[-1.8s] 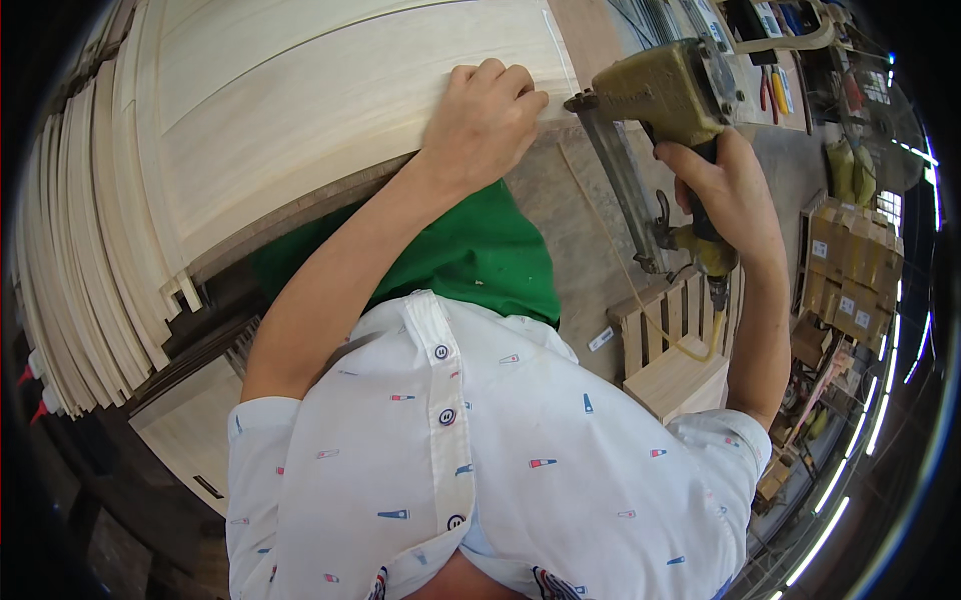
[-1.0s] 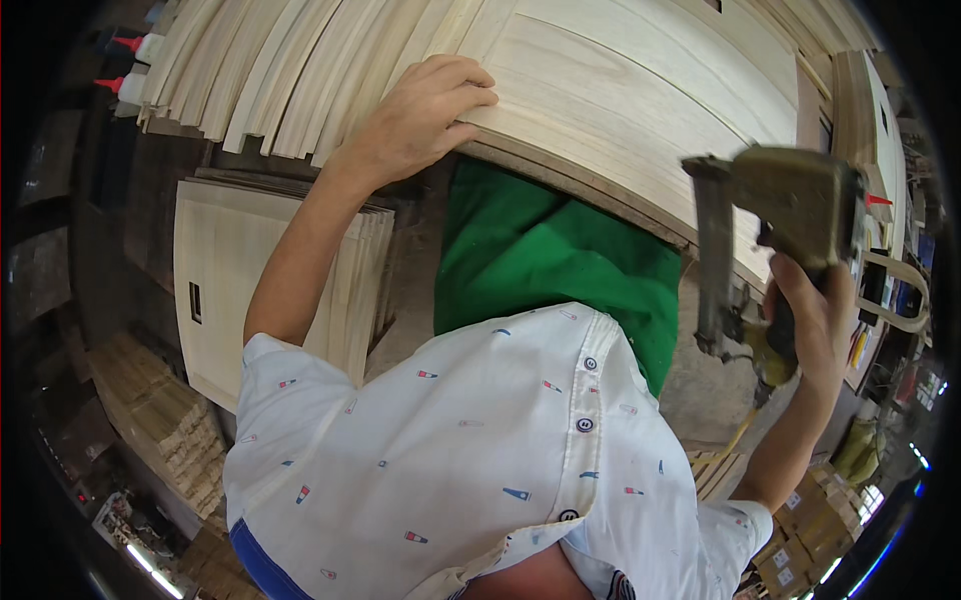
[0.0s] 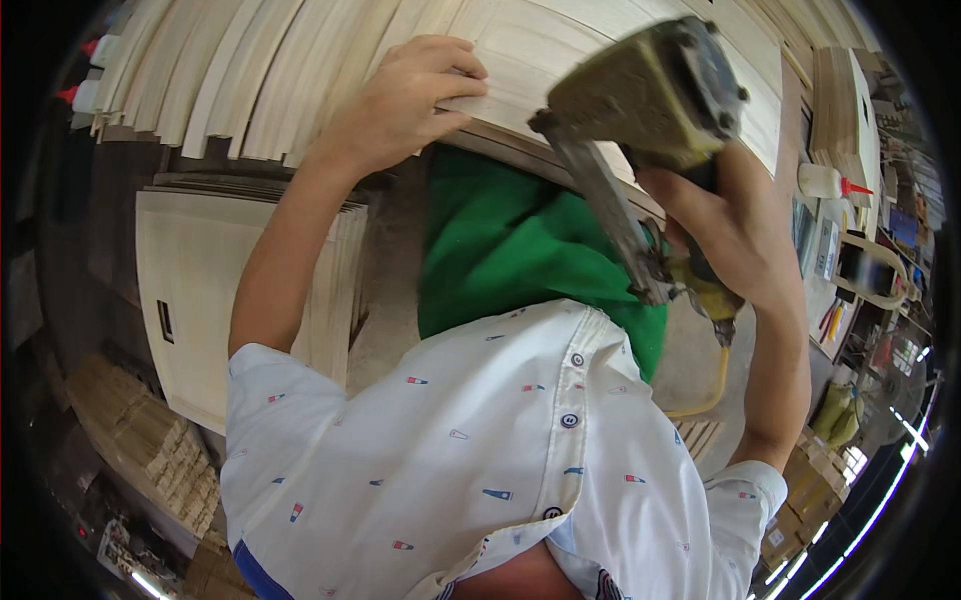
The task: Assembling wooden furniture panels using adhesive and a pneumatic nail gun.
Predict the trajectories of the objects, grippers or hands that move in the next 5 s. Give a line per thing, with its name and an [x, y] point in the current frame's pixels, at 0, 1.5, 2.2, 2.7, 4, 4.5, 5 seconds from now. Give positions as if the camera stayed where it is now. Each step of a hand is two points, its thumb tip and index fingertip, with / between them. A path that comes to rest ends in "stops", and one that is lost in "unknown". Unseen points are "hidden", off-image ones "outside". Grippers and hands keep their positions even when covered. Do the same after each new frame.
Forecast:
olive-green pneumatic nail gun: [655, 162] [782, 265] [774, 264] [796, 257] stops
pale wooden strip: hidden hidden hidden outside [775, 153] [770, 174] [761, 178]
left hand: [458, 113]/[475, 90] [399, 124]/[425, 81] outside outside [724, 262]/[732, 249] [718, 264]/[730, 254] [727, 241]/[734, 230]
right hand: [654, 178]/[664, 169] [801, 260]/[793, 262] [782, 299]/[795, 297] [794, 263]/[800, 248] [755, 208]/[772, 201] [753, 200]/[766, 198] [743, 197]/[756, 200]

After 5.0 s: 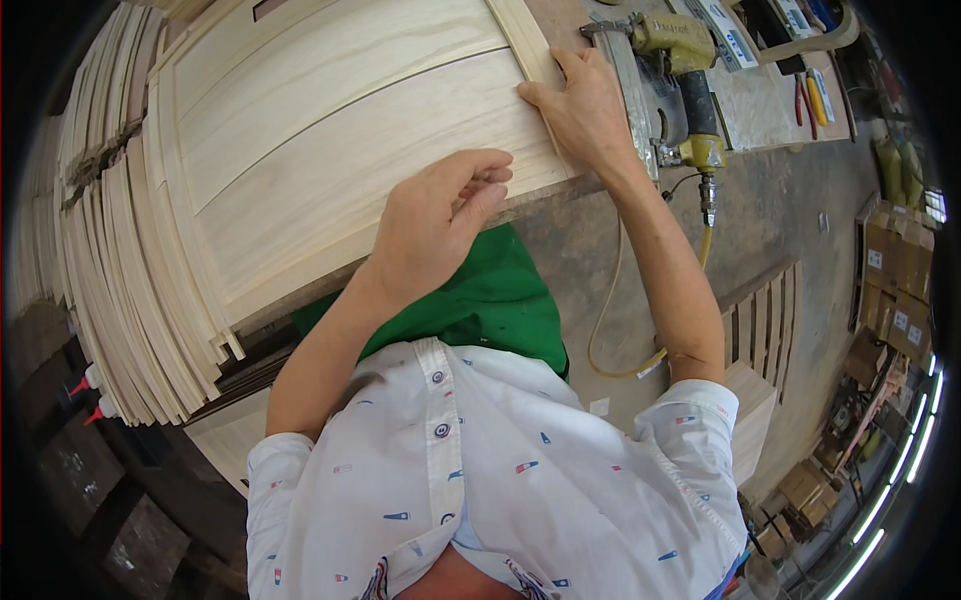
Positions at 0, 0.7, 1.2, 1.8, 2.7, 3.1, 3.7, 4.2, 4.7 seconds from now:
olive-green pneumatic nail gun: [676, 82] [676, 82] [669, 91] outside outside outside [682, 165] [678, 179] [677, 180]
pale wooden strip: [530, 45] [507, 11] [516, 20] [509, 10] outside [512, 10] [524, 38] [529, 44] [532, 49]
left hand: [494, 188]/[501, 161] outside outside outside outside outside [560, 122]/[568, 111] [551, 167]/[583, 111] [546, 160]/[587, 113]
right hand: [526, 88]/[556, 69] [531, 100]/[558, 63] [679, 95]/[685, 99] outside outside outside [679, 168]/[686, 176] [671, 183]/[679, 203] [672, 189]/[679, 213]

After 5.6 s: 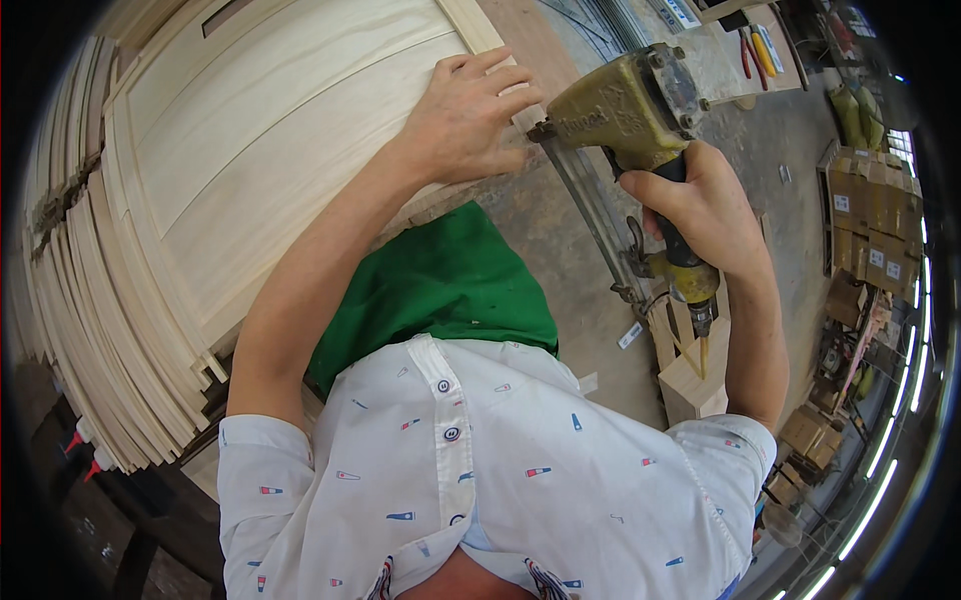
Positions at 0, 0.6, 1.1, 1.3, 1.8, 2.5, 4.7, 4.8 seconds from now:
olive-green pneumatic nail gun: [634, 165] [630, 162] [657, 138] [652, 70] outside outside outside outside
pale wooden strip: [473, 27] [476, 27] [470, 3] [479, 10] stops
left hand: [524, 149]/[539, 99] [517, 145]/[540, 94] [536, 168]/[540, 106] [491, 78]/[484, 52] [414, 62]/[407, 39] stops
right hand: [628, 181]/[650, 197] [631, 184]/[644, 183] [659, 153]/[663, 158] [652, 77]/[660, 86] outside outside outside outside

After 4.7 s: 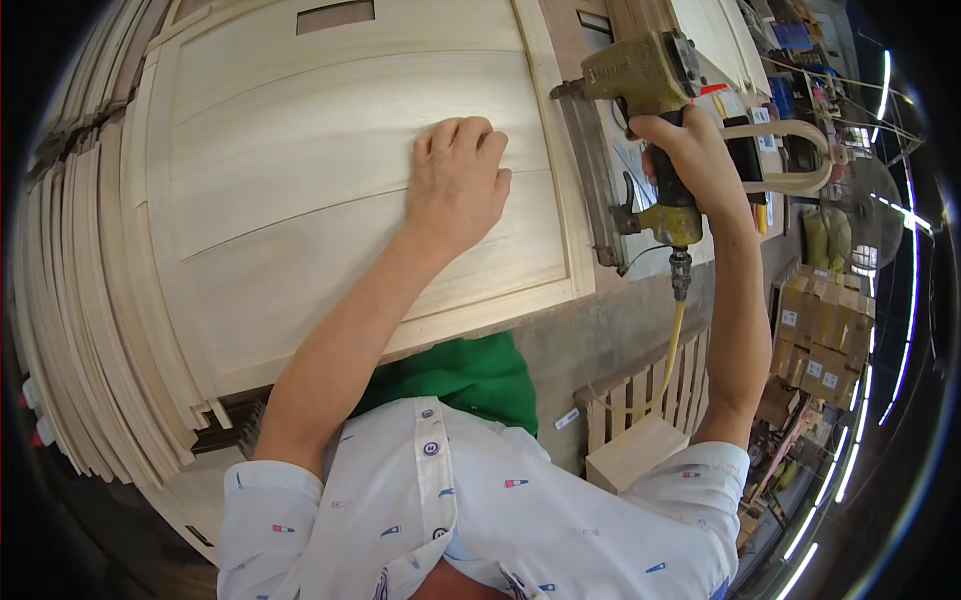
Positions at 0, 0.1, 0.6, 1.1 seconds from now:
olive-green pneumatic nail gun: [638, 132] [653, 147] [652, 227] [658, 271]
right hand: [640, 129]/[639, 136] [650, 145]/[648, 154] [652, 232]/[653, 239] [652, 281]/[655, 281]

